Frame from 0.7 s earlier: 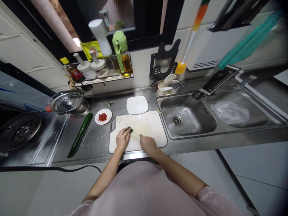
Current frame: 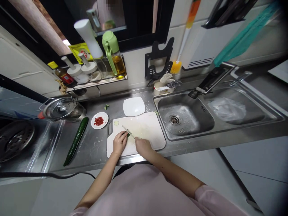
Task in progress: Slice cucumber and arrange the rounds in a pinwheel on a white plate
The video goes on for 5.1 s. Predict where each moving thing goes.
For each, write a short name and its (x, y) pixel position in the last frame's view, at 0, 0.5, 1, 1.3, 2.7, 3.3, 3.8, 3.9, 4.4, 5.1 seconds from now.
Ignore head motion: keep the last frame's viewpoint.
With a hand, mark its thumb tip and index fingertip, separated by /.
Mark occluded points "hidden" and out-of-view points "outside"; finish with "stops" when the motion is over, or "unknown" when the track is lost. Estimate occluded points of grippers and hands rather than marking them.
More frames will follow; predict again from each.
kitchen knife with black handle: (133, 136) (132, 135) (132, 135) (132, 136) (132, 134) (142, 136) (144, 136) (144, 136) (143, 136) (146, 136)
thin cucumber round: hidden hidden hidden hidden hidden (134, 132) (134, 132) (134, 134) (131, 131) (119, 123)
left hand: (125, 136)/(128, 133) (125, 136)/(128, 133) (125, 136)/(128, 132) (125, 136)/(128, 132) (126, 136)/(128, 132) (117, 130)/(118, 127) (131, 133)/(132, 130) (131, 133)/(132, 131) (128, 130)/(129, 129) (116, 123)/(116, 120)
right hand: (139, 143)/(136, 142) (138, 143)/(135, 141) (137, 142)/(135, 141) (136, 142)/(134, 141) (136, 140)/(134, 138) (149, 138)/(145, 135) (148, 140)/(145, 131) (148, 140)/(145, 132) (148, 139)/(145, 132) (152, 139)/(150, 133)

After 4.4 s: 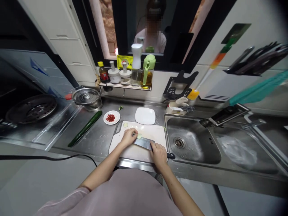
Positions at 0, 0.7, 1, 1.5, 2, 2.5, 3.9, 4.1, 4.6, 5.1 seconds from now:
kitchen knife with black handle: (148, 145) (151, 146) (151, 146) (151, 145) (154, 141) (147, 140) (134, 146) stops
short cut cucumber piece: (130, 139) (130, 139) (130, 139) (130, 139) (131, 139) (124, 142) stops
thin cucumber round: (140, 136) (128, 126) stops
left hand: (136, 135)/(138, 134) (125, 125)/(126, 122) (125, 124)/(126, 121) (126, 124)/(126, 124) (133, 139)/(134, 134) (126, 143)/(127, 137) (125, 140)/(127, 138) stops
right hand: (152, 149)/(151, 142) (156, 151)/(155, 144) (157, 151)/(155, 144) (156, 150)/(155, 143) (156, 145)/(156, 144) (149, 143)/(149, 144) (138, 150)/(137, 151) (138, 150)/(137, 151) (138, 151)/(137, 152) (137, 151)/(135, 151)

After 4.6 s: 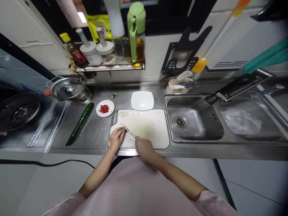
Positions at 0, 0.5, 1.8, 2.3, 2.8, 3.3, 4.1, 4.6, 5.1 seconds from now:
kitchen knife with black handle: (133, 136) (131, 135) (129, 132) (130, 132) (130, 132) (129, 132) (140, 131) (143, 129) (149, 136)
thin cucumber round: hidden hidden hidden hidden hidden hidden hidden (135, 122) (139, 131)
left hand: (124, 131)/(125, 129) (124, 132)/(125, 129) (124, 132)/(125, 129) (123, 132)/(125, 129) (123, 132)/(125, 128) (123, 131)/(125, 128) (124, 132)/(125, 127) (128, 126)/(128, 119) (139, 129)/(140, 128)
right hand: (138, 142)/(137, 141) (137, 141)/(135, 141) (134, 140)/(132, 139) (134, 139)/(132, 138) (134, 139)/(132, 137) (134, 138)/(132, 137) (144, 134)/(143, 135) (147, 135)/(146, 126) (153, 141)/(151, 133)

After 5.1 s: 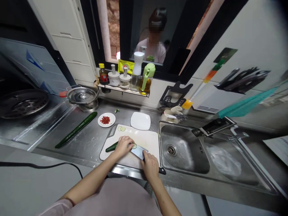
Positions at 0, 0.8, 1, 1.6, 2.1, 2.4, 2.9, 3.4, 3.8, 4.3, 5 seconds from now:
kitchen knife with black handle: (142, 154) (146, 153) (146, 153) (144, 154) (143, 151) (139, 148) (127, 150) (127, 150) (127, 151) stops
short cut cucumber piece: (113, 146) (113, 146) (113, 146) (113, 146) (118, 145) stops
thin cucumber round: (134, 146) (126, 130) stops
left hand: (134, 144)/(134, 143) (124, 128)/(125, 127) (124, 128)/(124, 127) (124, 127)/(124, 127) (118, 142)/(119, 140) (118, 142)/(120, 140) (119, 145)/(120, 142) (120, 144)/(120, 142) (119, 144)/(120, 142) (119, 144)/(120, 143) (119, 145)/(120, 144)
right hand: (144, 160)/(143, 151) (149, 159)/(150, 153) (149, 159)/(149, 153) (147, 160)/(147, 154) (145, 155)/(144, 156) (140, 153)/(140, 155) (130, 155)/(130, 157) (130, 156)/(129, 157) (130, 157)/(129, 158) (129, 158)/(128, 158) (127, 158)/(125, 157)

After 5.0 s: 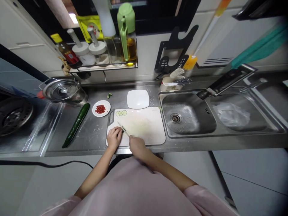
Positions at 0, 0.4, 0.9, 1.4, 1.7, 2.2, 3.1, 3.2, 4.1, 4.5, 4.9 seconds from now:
kitchen knife with black handle: (128, 134) (128, 134) (127, 132) (127, 132) (127, 131) (127, 131) (139, 125) (139, 125) (147, 131) (149, 129) (151, 129)
thin cucumber round: hidden hidden hidden hidden hidden hidden (132, 120) (132, 120) (136, 125) (129, 114) (127, 113)
left hand: (121, 130)/(122, 129) (121, 131)/(123, 129) (121, 131)/(122, 129) (121, 130)/(122, 129) (122, 130)/(123, 128) (122, 130)/(123, 127) (121, 131)/(121, 126) (121, 131)/(121, 126) (133, 124)/(134, 124) (126, 113)/(128, 113) (124, 112)/(126, 111)
right hand: (132, 141)/(130, 140) (131, 140)/(130, 139) (131, 139)/(129, 138) (131, 139)/(130, 138) (131, 138)/(130, 136) (132, 137)/(130, 135) (143, 129)/(141, 126) (143, 128)/(142, 125) (150, 136)/(149, 127) (154, 135)/(154, 127) (155, 134)/(155, 127)

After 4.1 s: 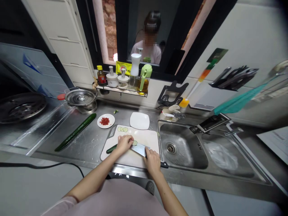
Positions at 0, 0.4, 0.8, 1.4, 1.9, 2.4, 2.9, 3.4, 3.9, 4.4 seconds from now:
kitchen knife with black handle: (143, 151) (146, 150) (147, 150) (147, 150) (143, 148) (140, 150) (129, 149) (127, 150) stops
short cut cucumber piece: (113, 148) (113, 148) (113, 148) (113, 148) (118, 145) stops
thin cucumber round: (135, 143) (130, 131) (128, 130) stops
left hand: (132, 140)/(133, 141) (127, 130)/(128, 130) (126, 128)/(128, 128) (124, 126)/(124, 126) (119, 141)/(120, 140) (119, 146)/(120, 144) stops
right hand: (145, 157)/(146, 148) (149, 157)/(150, 148) (151, 156)/(151, 149) (150, 156)/(151, 149) (147, 154)/(147, 147) (142, 150)/(141, 153) (132, 153)/(133, 154) (130, 156)/(130, 157) (131, 158)/(129, 158) (129, 159)/(127, 158)

